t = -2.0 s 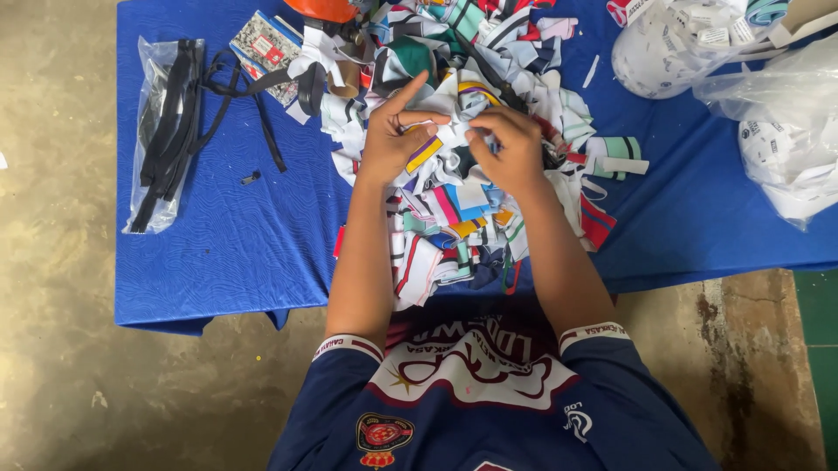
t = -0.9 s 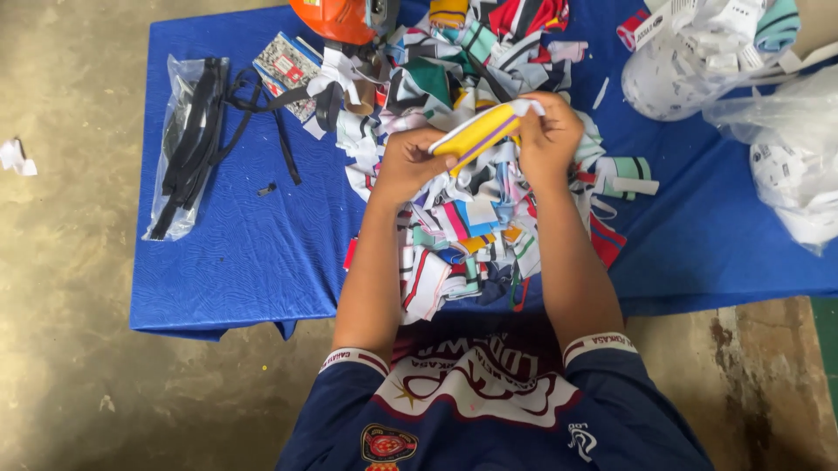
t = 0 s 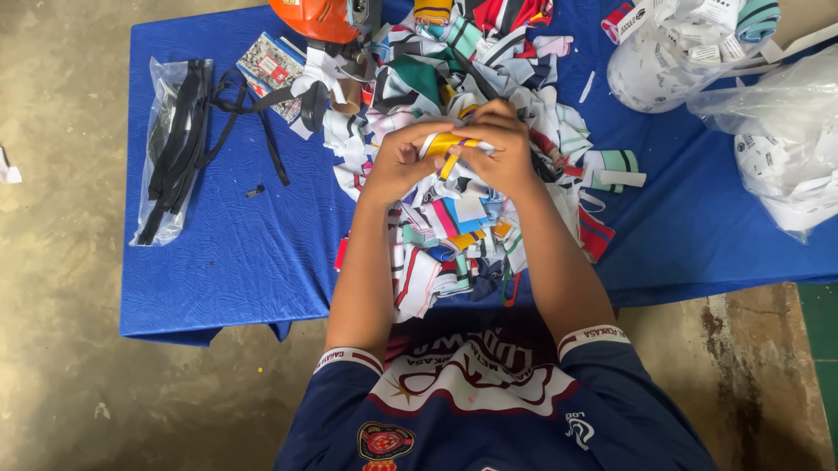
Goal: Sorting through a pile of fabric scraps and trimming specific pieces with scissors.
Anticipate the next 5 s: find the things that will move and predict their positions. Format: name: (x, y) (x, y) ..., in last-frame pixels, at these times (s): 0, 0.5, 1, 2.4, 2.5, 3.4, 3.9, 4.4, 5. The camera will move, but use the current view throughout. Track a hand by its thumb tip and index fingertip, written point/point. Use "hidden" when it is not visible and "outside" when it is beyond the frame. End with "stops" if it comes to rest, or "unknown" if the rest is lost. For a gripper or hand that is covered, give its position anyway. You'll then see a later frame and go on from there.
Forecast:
yellow fabric strip with purple stripe and white edge: (449, 148) (476, 141) (466, 130) (464, 150) (450, 138) (446, 132) (427, 134) (458, 149) (428, 139)
left hand: (446, 158)/(454, 124) (453, 172)/(461, 163) (454, 158)/(457, 161) (465, 150)/(468, 143) (451, 139)/(455, 132) (407, 142)/(414, 128) (362, 141)/(363, 131) (478, 174)/(455, 140) (375, 139)/(380, 138)
right hand: (449, 143)/(452, 132) (531, 106)/(522, 108) (479, 120)/(482, 94) (455, 125)/(461, 123) (457, 124)/(461, 118) (512, 96)/(515, 100) (522, 87)/(538, 89) (473, 119)/(478, 138) (487, 110)/(492, 110)

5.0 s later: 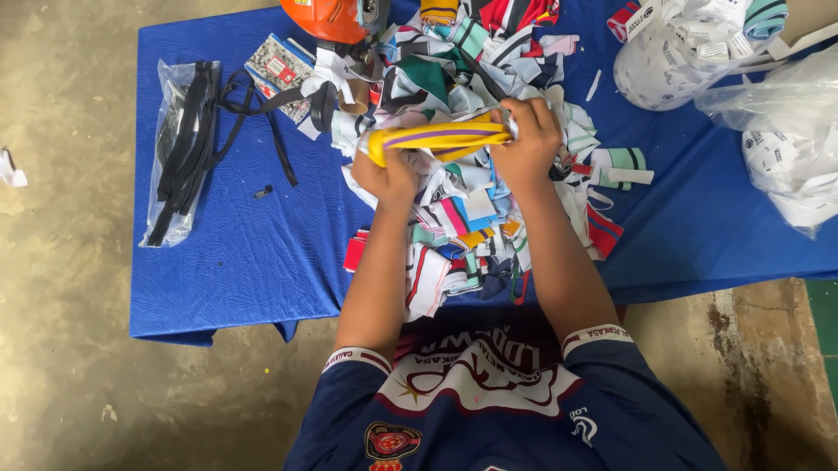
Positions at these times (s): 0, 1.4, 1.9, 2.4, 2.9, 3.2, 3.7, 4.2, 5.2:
yellow fabric strip with purple stripe and white edge: (439, 137) (464, 149) (425, 127) (436, 122) (459, 117) (458, 119) (464, 123) (482, 122) (453, 143)
left hand: (386, 137)/(390, 137) (470, 152)/(455, 164) (354, 121)/(367, 134) (432, 128)/(430, 150) (463, 145)/(446, 164) (449, 134)/(438, 151) (463, 139)/(446, 162) (454, 103)/(419, 90) (460, 133)/(455, 91)
right hand: (497, 107)/(502, 108) (473, 129)/(480, 140) (497, 126)/(488, 110) (467, 152)/(457, 103) (510, 127)/(511, 72) (495, 117)/(490, 102) (483, 122)/(475, 93) (495, 109)/(502, 91) (499, 135)/(486, 88)

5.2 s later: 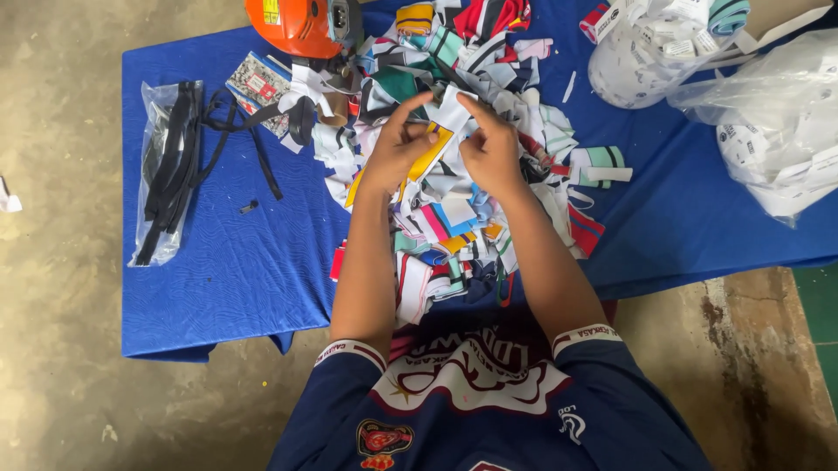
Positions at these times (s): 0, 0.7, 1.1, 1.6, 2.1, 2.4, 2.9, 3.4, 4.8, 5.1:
yellow fabric strip with purple stripe and white edge: (429, 152) (423, 153) (415, 147) (413, 142) (410, 142) (408, 142) (392, 140) (372, 147) (379, 154) (384, 155)
large black scissors with wrapped handle: (479, 101) (479, 101) (479, 101) (452, 111) (467, 101) (481, 75) (444, 107) (431, 135) (420, 150) (421, 151)
left hand: (435, 142)/(429, 101) (435, 156)/(446, 127) (431, 151)/(429, 112) (423, 142)/(420, 107) (419, 141)/(417, 105) (414, 137)/(419, 104) (394, 126)/(379, 89) (364, 116)/(335, 82) (390, 138)/(365, 80) (390, 130)/(390, 129)
right hand: (475, 141)/(458, 97) (477, 130)/(468, 96) (522, 163)/(513, 145) (505, 169)/(497, 122) (523, 145)/(525, 99) (544, 127)/(551, 79) (493, 165)/(496, 106) (516, 153)/(486, 141) (529, 176)/(475, 153) (521, 178)/(473, 154)

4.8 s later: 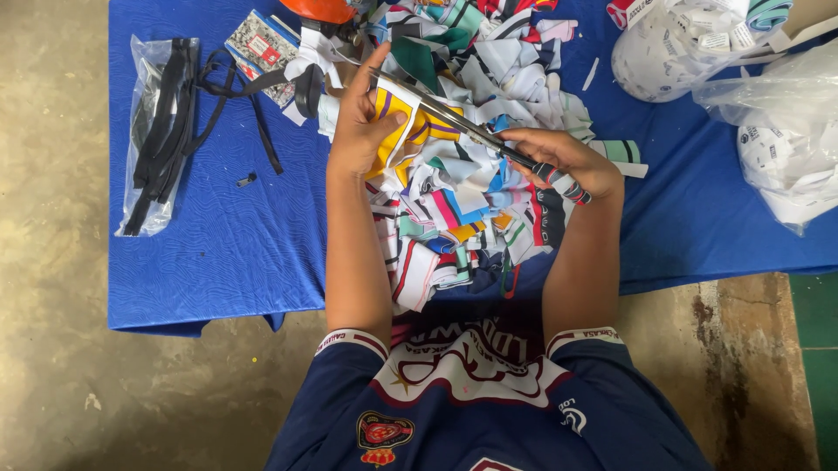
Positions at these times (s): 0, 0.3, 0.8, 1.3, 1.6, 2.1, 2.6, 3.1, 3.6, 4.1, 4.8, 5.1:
yellow fabric strip with purple stripe and white edge: (397, 131) (402, 132) (403, 137) (405, 140) (404, 140) (410, 139) (408, 132) (408, 130) (424, 132) (427, 131) (431, 123) (432, 142)
large black scissors with wrapped handle: (474, 131) (470, 131) (468, 134) (469, 137) (467, 137) (480, 132) (478, 123) (493, 126) (516, 142) (556, 168) stops
left hand: (409, 113)/(387, 47) (411, 105)/(410, 105) (423, 119)/(419, 116) (437, 128)/(420, 126) (430, 131)/(415, 124) (437, 134)/(429, 118) (413, 101)/(407, 107) (409, 94)/(414, 98) (436, 114)/(442, 113) (445, 111)/(446, 116) (432, 117)/(441, 113) (455, 131)/(446, 65)
right hand: (560, 165)/(498, 136) (550, 167)/(495, 137) (525, 183)/(490, 142) (539, 178)/(492, 145) (537, 182)/(490, 150) (546, 177)/(494, 143) (522, 169)/(496, 131) (544, 158)/(535, 119) (460, 125)/(457, 76) (448, 113)/(447, 92) (475, 103)/(468, 95) (465, 119)/(455, 111)

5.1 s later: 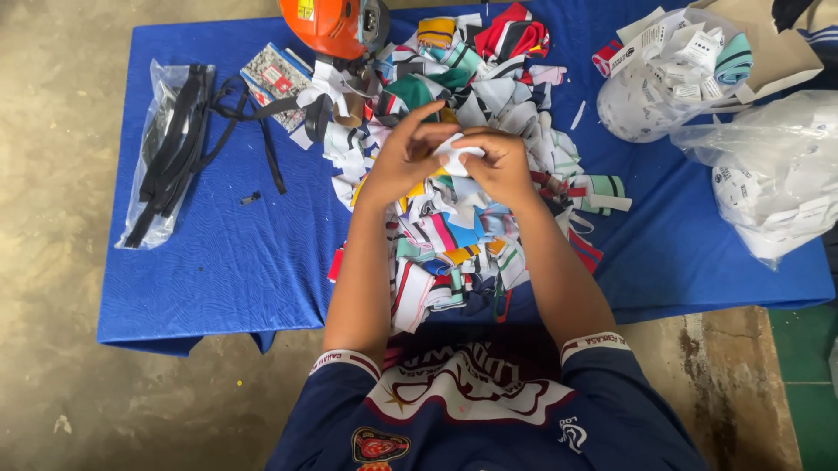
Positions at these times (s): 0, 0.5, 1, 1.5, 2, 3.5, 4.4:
left hand: (451, 161)/(444, 102) (450, 172)/(459, 117) (450, 167)/(464, 135) (445, 169)/(462, 143) (446, 154)/(456, 124) (438, 142)/(446, 132) (433, 145)/(438, 144)

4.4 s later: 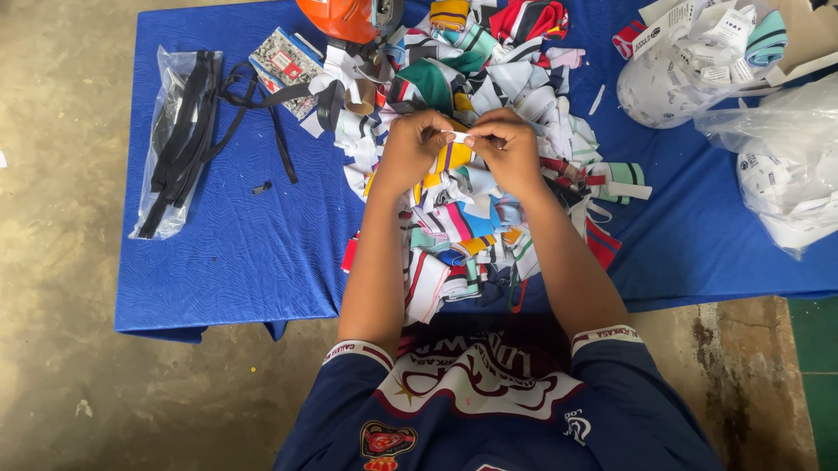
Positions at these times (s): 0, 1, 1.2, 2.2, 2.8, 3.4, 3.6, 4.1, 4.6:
yellow fabric strip with purple stripe and white edge: (448, 157) (442, 150) (443, 148) (429, 144) (420, 146) (421, 148) (421, 148) (421, 151) (421, 159)
large black scissors with wrapped handle: (559, 191) (533, 166) (527, 162) (505, 139) (503, 162) (500, 165) (497, 165) (500, 164) (504, 170)
left hand: (449, 133)/(454, 133) (450, 125)/(446, 93) (446, 122)/(442, 92) (421, 108)/(413, 73) (409, 106)/(391, 77) (410, 105)/(393, 77) (411, 107)/(393, 77) (412, 106)/(396, 77) (414, 115)/(404, 81)
right hand: (466, 136)/(468, 129) (561, 175)/(553, 161) (551, 187)/(540, 163) (539, 201)/(533, 150) (538, 190)/(536, 214) (542, 208)/(515, 193) (543, 210)/(513, 184) (542, 215)/(518, 182) (542, 186)/(546, 217)

